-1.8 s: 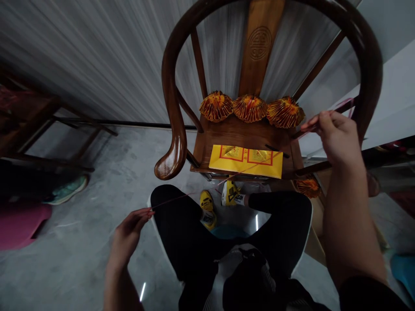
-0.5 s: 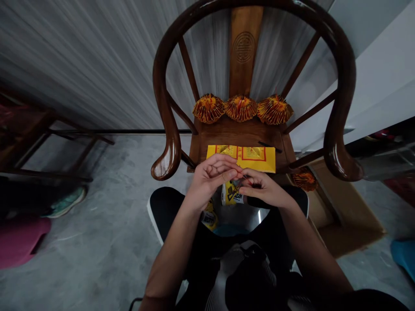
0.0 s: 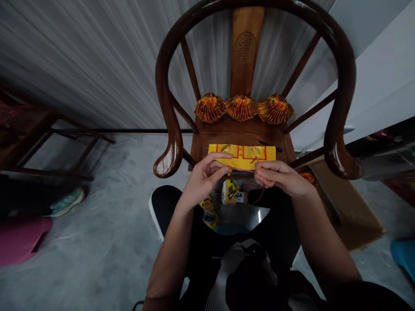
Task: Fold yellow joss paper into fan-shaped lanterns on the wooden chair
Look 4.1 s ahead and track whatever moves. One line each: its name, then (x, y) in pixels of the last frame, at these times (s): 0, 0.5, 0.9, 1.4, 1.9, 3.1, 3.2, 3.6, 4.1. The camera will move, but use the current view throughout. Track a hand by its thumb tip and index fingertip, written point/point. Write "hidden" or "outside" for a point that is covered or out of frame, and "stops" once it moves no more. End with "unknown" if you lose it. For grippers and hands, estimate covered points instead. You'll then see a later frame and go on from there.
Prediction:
red string: (246, 172) (256, 179) (268, 171) (260, 189) (270, 199) (260, 186) (260, 185) (259, 185) (261, 176)
left hand: (232, 169)/(231, 159) (257, 163)/(249, 158) (276, 166)/(267, 156) (272, 166)/(268, 162) (272, 173)/(271, 168) (266, 189)/(275, 194) (265, 190)/(274, 193) (262, 177)/(270, 191) (265, 183)/(262, 192)
right hand: (255, 172)/(266, 184) (256, 178)/(274, 182) (264, 171)/(288, 176) (277, 192)/(291, 187) (273, 202)/(286, 196) (266, 207)/(274, 196) (266, 205)/(274, 194) (265, 194)/(273, 192) (262, 177)/(274, 182)

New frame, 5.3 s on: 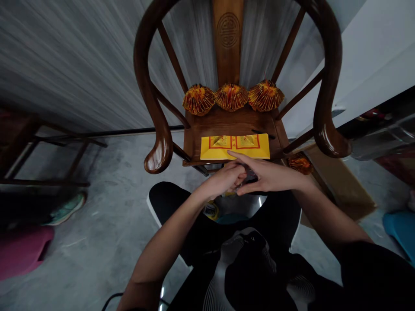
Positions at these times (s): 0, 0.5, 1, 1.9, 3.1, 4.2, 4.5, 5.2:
red string: hidden (235, 161) (198, 145) (202, 161) (207, 155) (205, 138) (214, 140) (221, 132)
small black knife: (263, 133) (263, 133) (263, 133) (263, 133) (263, 133) (279, 132) (275, 149) (259, 184)
left hand: (245, 173)/(236, 179) (235, 144)/(208, 157) (144, 107)/(115, 124) (132, 152)/(112, 170) (187, 132)/(157, 151) (209, 121)/(173, 138) (218, 121)/(186, 138) (221, 100)/(190, 117)
right hand: (236, 196)/(222, 156) (243, 173)/(252, 185) (257, 178)/(269, 189) (285, 166)/(295, 181) (256, 149)/(261, 156) (272, 140)/(271, 140) (272, 157)/(269, 167) (259, 181)/(257, 198)

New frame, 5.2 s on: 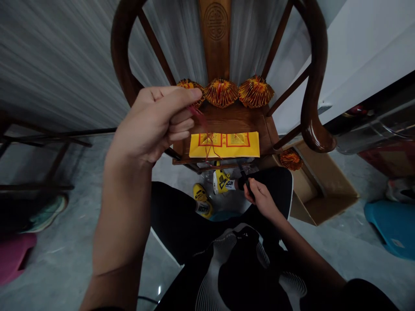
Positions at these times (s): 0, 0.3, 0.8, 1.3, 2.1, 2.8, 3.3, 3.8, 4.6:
red string: (204, 130) (210, 122) (214, 119) (205, 123) (214, 159) (204, 153) (199, 150) (180, 150) (186, 147)
small black knife: (246, 182) (231, 181) (217, 172) (214, 181) (210, 178) (216, 188) (241, 177) (252, 125) hidden
left hand: (203, 96)/(168, 114) (218, 74)/(171, 98) (207, 73)/(174, 94) (202, 68)/(161, 95) (220, 132)/(172, 165) unknown
right hand: (249, 179)/(248, 195) (233, 187)/(232, 195) (215, 173)/(217, 181) (213, 182)/(212, 185) (210, 181)/(208, 183) (216, 192)/(216, 196) (244, 183)/(247, 192) (254, 133)/(256, 147) unknown

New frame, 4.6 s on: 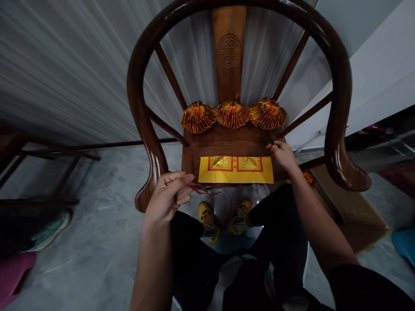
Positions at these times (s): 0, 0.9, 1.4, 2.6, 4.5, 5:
red string: (202, 188) (209, 188) (218, 189) (303, 74) hidden hidden
left hand: (199, 179)/(173, 191) (218, 178)/(190, 191) (230, 180)/(195, 188) (209, 118)/(203, 126) (225, 160)/(224, 157) (241, 187)/(238, 158)

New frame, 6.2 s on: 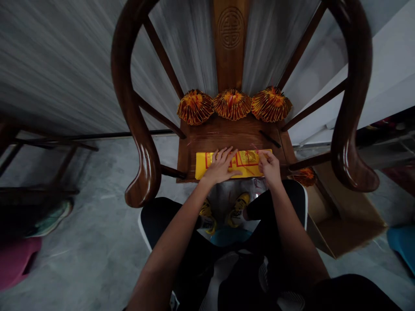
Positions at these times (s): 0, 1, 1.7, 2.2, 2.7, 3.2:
red string: (258, 173) (263, 160) (277, 139) (395, 180) (307, 177) (259, 175)
left hand: (242, 172)/(237, 149) (257, 144)/(257, 151) (249, 129)/(249, 133) (205, 113)/(208, 117) (209, 137)/(200, 128) (259, 206)/(263, 197)
right hand: (258, 152)/(257, 155) (267, 150)/(263, 154) (312, 156)/(305, 157) outside (411, 207)/(392, 202) (262, 190)/(256, 192)

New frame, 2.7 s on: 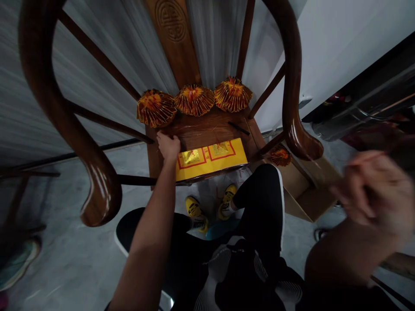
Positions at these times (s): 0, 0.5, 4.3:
red string: (262, 160) (225, 167) (221, 223)
left hand: (177, 140)/(166, 132) (229, 197)/(236, 187) (207, 161)/(207, 151)
right hand: (330, 168)/(322, 167) (226, 181)/(224, 184) (245, 200)/(259, 243)

